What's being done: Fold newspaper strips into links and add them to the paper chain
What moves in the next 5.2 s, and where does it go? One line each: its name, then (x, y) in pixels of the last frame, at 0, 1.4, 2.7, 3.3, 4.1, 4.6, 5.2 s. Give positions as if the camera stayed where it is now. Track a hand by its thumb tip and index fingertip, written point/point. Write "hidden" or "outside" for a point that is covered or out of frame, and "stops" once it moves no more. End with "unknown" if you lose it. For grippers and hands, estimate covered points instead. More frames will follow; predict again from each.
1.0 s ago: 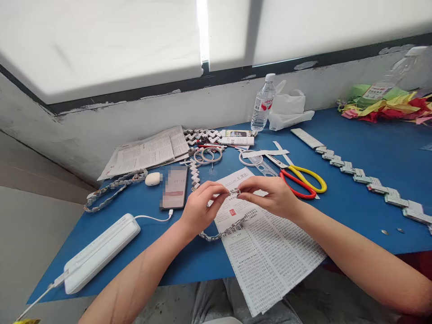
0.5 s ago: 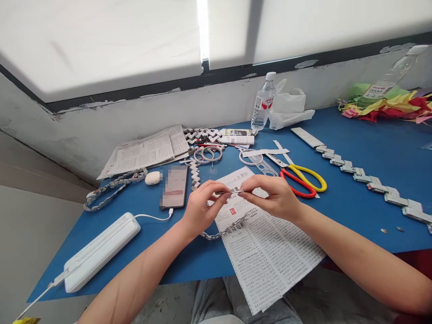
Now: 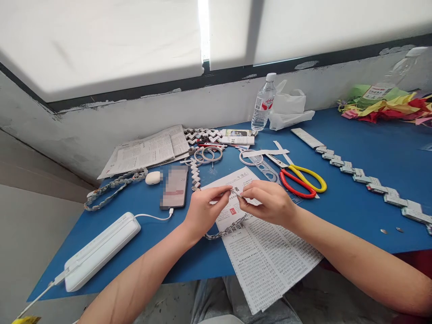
small folded newspaper link: (236, 192) (237, 193) (235, 195) (232, 193) (239, 174) (240, 182) (239, 186)
zigzag newspaper chain: (205, 235) (205, 235) (205, 235) (205, 235) (197, 207) (204, 223) (207, 223)
left hand: (229, 195)/(234, 190) (236, 193)/(240, 194) (237, 195)/(238, 201) (230, 193)/(231, 199) (246, 223)/(241, 212) (234, 189)/(233, 195) (235, 190)/(236, 198)
right hand: (240, 197)/(243, 204) (240, 194)/(235, 196) (237, 202)/(235, 197) (237, 199)/(233, 195) (241, 177)/(235, 169) (241, 185)/(237, 181) (240, 190)/(238, 188)

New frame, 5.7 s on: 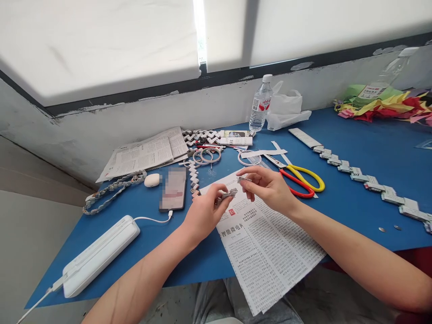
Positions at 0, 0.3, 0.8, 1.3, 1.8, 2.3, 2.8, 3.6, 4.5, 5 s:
small folded newspaper link: (240, 179) (235, 192) (234, 192) (234, 192) (233, 192) (233, 196) (232, 193) (233, 196) (237, 188) (232, 186)
zigzag newspaper chain: (217, 202) (195, 190) (195, 190) (195, 190) (195, 190) (207, 226) (208, 228) (202, 229) (210, 229) (210, 226)
left hand: (231, 199)/(230, 195) (229, 199)/(232, 195) (228, 201)/(234, 196) (228, 200)/(234, 197) (228, 199)/(234, 196) (236, 194)/(236, 198) (235, 191)/(234, 199) (238, 201)/(233, 202) (234, 194)/(239, 194) (234, 194)/(231, 186)
right hand: (241, 184)/(236, 180) (235, 196)/(231, 192) (240, 196)/(234, 195) (239, 196)/(233, 194) (239, 197)/(232, 194) (235, 204)/(228, 196) (236, 200)/(228, 193) (235, 200)/(231, 196) (240, 190)/(234, 188) (236, 193)/(234, 181)

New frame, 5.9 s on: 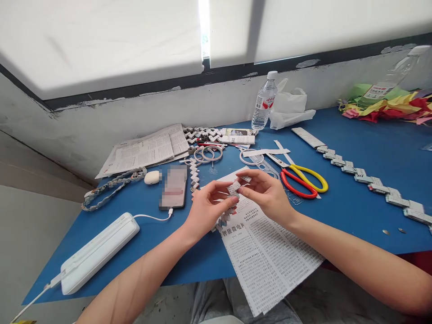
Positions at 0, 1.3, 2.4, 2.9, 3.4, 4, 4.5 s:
small folded newspaper link: (234, 187) (249, 197) (237, 193) (238, 191) (239, 193) (239, 194) (238, 200)
zigzag newspaper chain: (217, 225) (194, 195) (225, 219) (220, 230) (217, 231) stops
left hand: (240, 199)/(235, 188) (233, 211)/(252, 204) (236, 195)/(235, 195) (232, 189)/(233, 191) (232, 191)/(233, 193) (235, 195)/(231, 197) (238, 201)/(234, 200)
right hand: (239, 188)/(236, 176) (251, 199)/(255, 197) (242, 195)/(236, 189) (241, 196)/(231, 177) (242, 198)/(230, 179) (240, 200)/(228, 181) (241, 211)/(224, 200)

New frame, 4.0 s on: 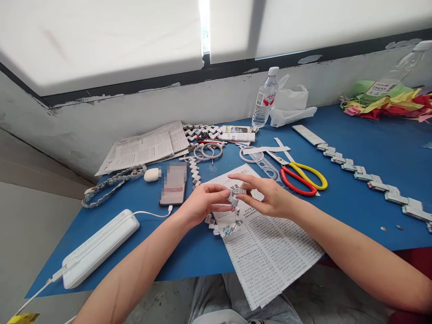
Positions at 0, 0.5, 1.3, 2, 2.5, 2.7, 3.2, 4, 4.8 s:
left hand: (234, 192)/(231, 194) (237, 198)/(233, 197) (232, 187)/(229, 185) (233, 188)/(228, 182) (236, 190)/(234, 186) (236, 191)/(236, 187) (235, 190)/(235, 189) stops
right hand: (239, 197)/(227, 178) (240, 207)/(224, 197) (240, 188)/(235, 190) (236, 193)/(238, 194) (235, 194)/(236, 195) (235, 194)/(241, 196) (235, 192)/(240, 193) (234, 193)/(240, 198) (234, 192)/(237, 195)

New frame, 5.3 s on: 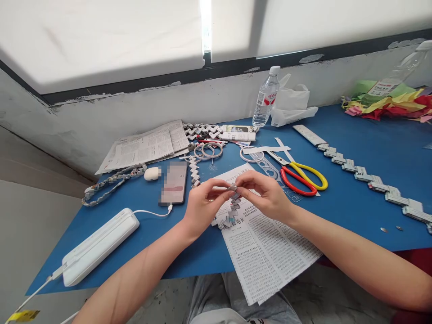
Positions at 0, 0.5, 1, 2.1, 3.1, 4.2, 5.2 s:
left hand: (235, 194)/(230, 189) (231, 198)/(240, 197) (232, 199)/(243, 198) (239, 201)/(241, 199) (233, 189)/(229, 188) (236, 191)/(229, 175) (236, 192)/(227, 184)
right hand: (239, 189)/(236, 189) (243, 196)/(239, 196) (247, 195)/(246, 195) (245, 197)/(241, 197) (236, 187)/(237, 191) (240, 191)/(241, 191) (240, 187)/(243, 191)

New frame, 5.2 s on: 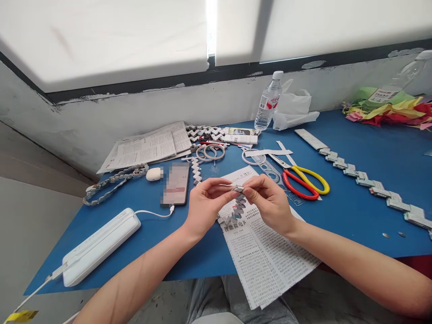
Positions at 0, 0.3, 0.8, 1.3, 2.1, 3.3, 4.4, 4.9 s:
zigzag newspaper chain: (225, 221) (225, 223) (226, 222) (226, 225) (214, 233) (195, 177) (193, 191) (193, 191)
flat newspaper strip: (244, 257) (244, 257) (244, 257) (244, 257) (244, 257) (244, 257) (294, 216) (272, 212)
left hand: (241, 194)/(231, 185) (242, 197)/(233, 189) (240, 194)/(232, 186) (243, 202)/(238, 187) (244, 198)/(241, 214) (220, 181)/(212, 168) (235, 190)/(243, 178) unknown
right hand: (244, 189)/(248, 193) (242, 196)/(244, 198) (242, 191)/(241, 192) (242, 198)/(240, 189) (237, 189)/(241, 192) (229, 212)/(233, 199) (257, 190)/(257, 190) (256, 194)/(251, 197)

